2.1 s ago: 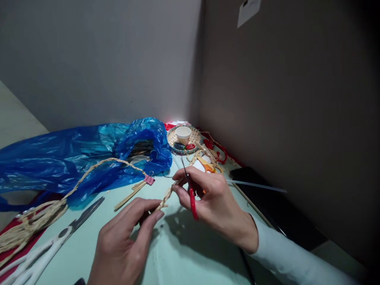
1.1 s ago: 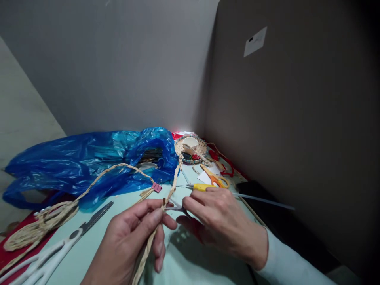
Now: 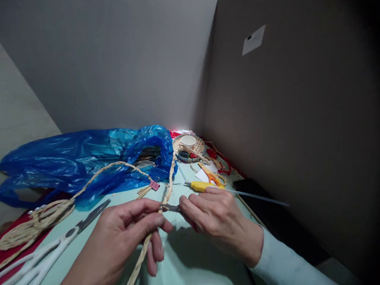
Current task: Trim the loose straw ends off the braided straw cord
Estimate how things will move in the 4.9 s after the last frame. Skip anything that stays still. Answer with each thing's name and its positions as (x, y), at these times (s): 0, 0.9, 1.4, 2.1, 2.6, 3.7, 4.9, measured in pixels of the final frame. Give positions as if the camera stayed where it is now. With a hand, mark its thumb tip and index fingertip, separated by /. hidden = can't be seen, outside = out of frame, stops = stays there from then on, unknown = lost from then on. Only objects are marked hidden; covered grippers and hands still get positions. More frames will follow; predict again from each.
small red-handled scissors: (178, 209) (182, 209) (181, 206) (205, 186) (205, 190) (183, 207) (181, 214)
braided straw cord: (164, 204) (169, 202) (172, 204) (181, 205) (179, 207) (164, 206) (167, 211)
left hand: (170, 212)/(171, 226) (174, 213)/(173, 208) (173, 218)/(173, 210) (178, 215)/(176, 218) (183, 220)/(183, 225) (166, 214)/(167, 214) (167, 222)/(168, 230)
right hand: (184, 206)/(190, 216) (177, 216)/(187, 211) (187, 201)/(190, 210) (187, 180)/(188, 190) (185, 187)/(185, 190) (189, 201)/(190, 208) (186, 206)/(181, 202)

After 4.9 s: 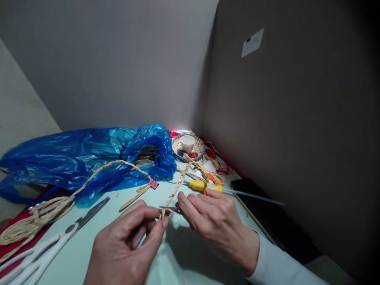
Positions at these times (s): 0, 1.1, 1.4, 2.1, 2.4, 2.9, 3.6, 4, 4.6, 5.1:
small red-handled scissors: (179, 211) (243, 176) (254, 167) (310, 187) hidden hidden hidden (173, 192) (187, 187) (184, 189)
braided straw cord: (166, 207) (216, 208) (226, 205) (284, 253) hidden hidden hidden (150, 208) (155, 197) (158, 201)
left hand: (166, 218)/(166, 226) (154, 258)/(163, 235) (140, 238)/(139, 208) outside outside unknown
right hand: (184, 204)/(180, 200) (216, 165)/(210, 173) (225, 160)/(222, 170) (258, 180)/(249, 189) unknown

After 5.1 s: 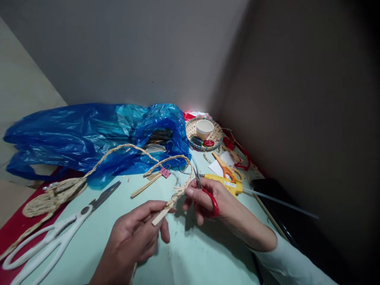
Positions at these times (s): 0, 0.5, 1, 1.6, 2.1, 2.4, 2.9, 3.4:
small red-handled scissors: (203, 192) (201, 226) (191, 242) (193, 237) (190, 239) (188, 237) (185, 243) (205, 218)
braided straw cord: (173, 202) (170, 199) (167, 202) (165, 200) (171, 209) (171, 209) (170, 210) (173, 218)
left hand: (167, 211)/(172, 209) (164, 209)/(165, 200) (168, 208)/(167, 201) (163, 209)/(164, 200) (165, 219)/(170, 210) (166, 220)/(171, 211) (164, 221)/(168, 212) (171, 225)/(170, 219)
right hand: (184, 189)/(187, 198) (180, 233)/(186, 241) (169, 280)/(178, 273) (169, 264)/(177, 261) (170, 260)/(174, 260) (171, 240)/(172, 259) (162, 272)/(177, 270) (177, 216)/(181, 211)

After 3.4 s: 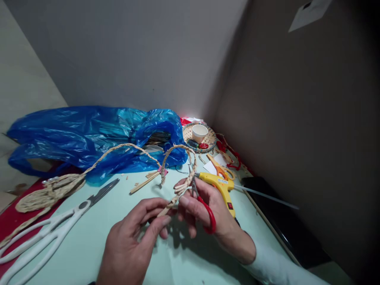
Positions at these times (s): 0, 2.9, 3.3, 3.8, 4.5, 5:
small red-handled scissors: (201, 202) (206, 191) (204, 191) (206, 194) (193, 229) (197, 229)
braided straw cord: (172, 203) (184, 200) (181, 202) (181, 205) (162, 192) (162, 192)
left hand: (170, 211)/(169, 206) (157, 190)/(159, 189) (184, 209)/(178, 205) (182, 211)/(176, 203) (165, 195)/(165, 195) (164, 197)/(166, 195)
right hand: (177, 199)/(180, 198) (186, 184)/(189, 192) (183, 191)/(187, 194) (184, 195)/(187, 195) (172, 263)/(184, 253) (177, 267)/(184, 255)

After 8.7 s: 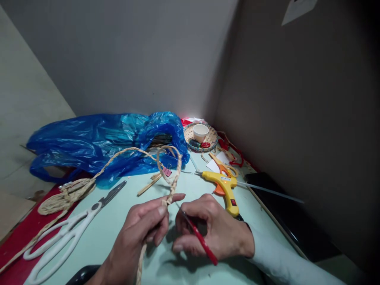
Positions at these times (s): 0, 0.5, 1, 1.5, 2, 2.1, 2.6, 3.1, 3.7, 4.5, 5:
small red-handled scissors: (196, 232) (211, 185) (209, 187) (212, 184) (195, 204) (189, 205) (187, 204) (187, 203) (186, 204) (183, 203) (180, 206)
braided straw cord: (168, 200) (185, 203) (185, 201) (170, 196) (172, 201) (173, 203) (177, 206) (175, 206) (174, 202) (170, 202) (167, 199)
right hand: (170, 259)/(187, 240) (192, 177)/(194, 191) (191, 179)/(193, 191) (194, 181)/(205, 184) (198, 192)/(188, 188) (197, 191)/(183, 185) (192, 197)/(179, 181) (196, 197)/(181, 183) (196, 197)/(181, 182) (195, 201)/(181, 184) (179, 209)/(173, 187)

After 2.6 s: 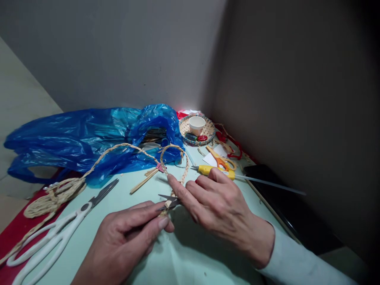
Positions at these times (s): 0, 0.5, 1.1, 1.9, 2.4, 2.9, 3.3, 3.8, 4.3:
small red-handled scissors: (179, 202) (180, 201) (179, 202) (176, 200) (174, 204) (164, 194) (169, 185) (178, 179) (183, 225)
braided straw cord: (167, 205) (166, 204) (164, 201) (160, 200) (159, 197) (149, 179) (144, 176) (152, 181) (144, 184)
left hand: (172, 217)/(175, 223) (165, 215)/(171, 224) (160, 212)/(168, 211) (165, 205)/(166, 199) (170, 201)/(169, 200) (161, 187)/(157, 189) (158, 185)/(159, 189) (156, 188)/(160, 194) (139, 188)/(149, 192)
right hand: (184, 194)/(170, 178) (189, 194)/(173, 179) (189, 194)/(173, 178) (189, 198)/(173, 180) (173, 207)/(165, 184) (173, 205)/(163, 182) (180, 195)/(174, 176) (185, 188)/(175, 170) (185, 251)/(168, 241)

